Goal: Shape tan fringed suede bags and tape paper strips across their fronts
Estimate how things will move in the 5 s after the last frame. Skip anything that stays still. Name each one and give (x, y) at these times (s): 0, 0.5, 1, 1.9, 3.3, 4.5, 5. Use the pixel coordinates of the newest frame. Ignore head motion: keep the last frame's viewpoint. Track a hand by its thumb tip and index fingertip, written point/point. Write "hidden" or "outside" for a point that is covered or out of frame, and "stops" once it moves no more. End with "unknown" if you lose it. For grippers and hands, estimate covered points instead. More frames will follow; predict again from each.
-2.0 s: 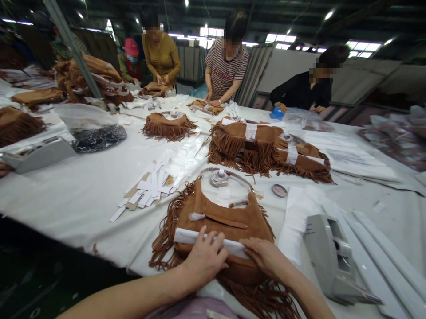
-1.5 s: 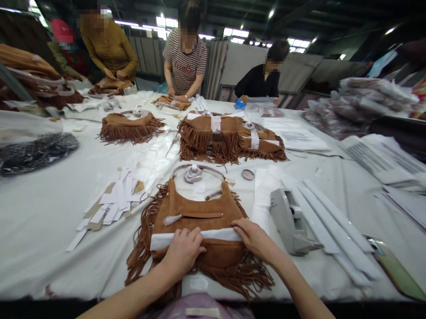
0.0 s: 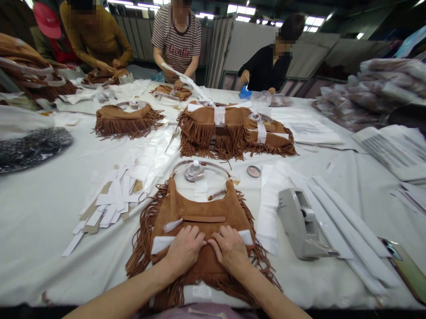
tan fringed suede bag: (201, 230) (200, 230) (200, 233) (197, 234) (204, 233) (199, 239) (200, 235)
translucent paper band: (201, 190) (201, 190) (206, 191) (195, 220) (197, 168) (199, 228) (199, 225)
left hand: (202, 240)/(201, 240) (198, 244)/(206, 238) (194, 248)/(205, 239) (195, 248)/(203, 241) (198, 249)/(206, 238) (191, 260)/(203, 255) (200, 265)/(208, 245)
right hand: (211, 238)/(214, 240) (211, 230)/(213, 234) (206, 186)/(211, 179) (204, 235)/(198, 236) (201, 155)/(201, 158) (210, 266)/(200, 262) (205, 229)/(202, 227)

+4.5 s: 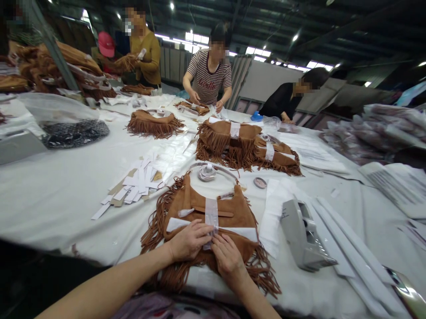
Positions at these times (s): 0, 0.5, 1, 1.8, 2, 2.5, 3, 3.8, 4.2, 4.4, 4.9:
translucent paper band: (212, 214) (212, 213) (213, 224) (214, 218) (214, 219) stops
left hand: (201, 243)/(212, 240) (208, 248)/(217, 233) (207, 242)/(215, 236) (200, 262)/(218, 240) (195, 261)/(218, 241) (195, 262)/(215, 239) (195, 260)/(215, 239) (196, 261)/(218, 241) (204, 264)/(217, 241) (202, 263)/(215, 241) (201, 262)/(217, 240)
right hand: (218, 249)/(209, 245) (217, 217)/(213, 216) (209, 194)/(210, 188) (222, 262)/(220, 235) (223, 286)/(211, 269) (218, 287)/(210, 283) (217, 294)/(207, 288) (219, 276)/(215, 272) (222, 296)/(214, 280) (217, 295)/(209, 278) (214, 289)/(208, 285)

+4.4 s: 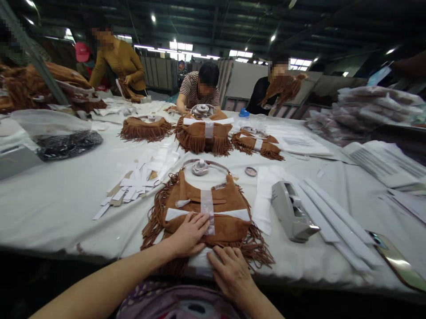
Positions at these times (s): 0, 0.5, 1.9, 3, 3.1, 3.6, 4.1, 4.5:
left hand: (201, 243)/(212, 222) (200, 243)/(213, 222) (203, 234)/(205, 224) (215, 260)/(216, 233) (215, 260)/(215, 233) (211, 254)/(217, 235) stops
right hand: (216, 267)/(208, 254) (212, 260)/(208, 259) (211, 224)/(209, 229) (211, 220)/(211, 220) (211, 219)/(212, 220) (236, 213)/(233, 217) (311, 215)/(308, 222) (324, 232)/(321, 236)

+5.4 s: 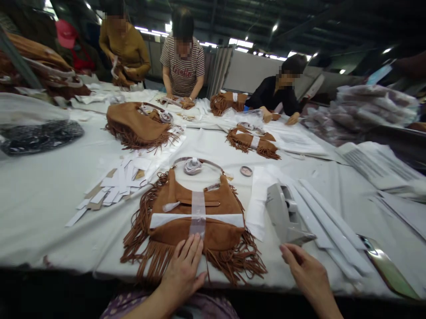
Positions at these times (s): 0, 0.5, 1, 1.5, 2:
translucent paper band: (198, 214) (195, 209) (196, 204) (195, 202) (195, 199)
piece of clear tape: (282, 249) (195, 228) (193, 222) (194, 221) hidden
right hand: (280, 247)/(279, 250) (202, 231)/(202, 232) (195, 224)/(199, 222) (195, 223)/(194, 211) (184, 220)/(183, 210)

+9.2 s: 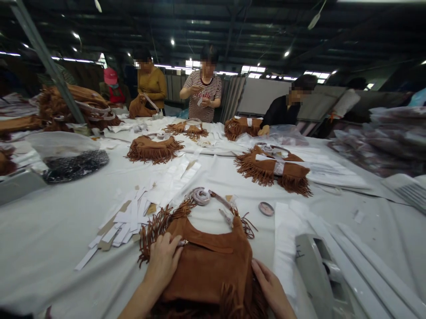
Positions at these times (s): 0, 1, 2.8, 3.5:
tan fringed suede bag: (205, 264) (197, 264) hidden (203, 273)
left hand: (177, 246)/(181, 238) outside/(183, 299) unknown
right hand: (251, 260)/(247, 257) outside/(240, 287) unknown

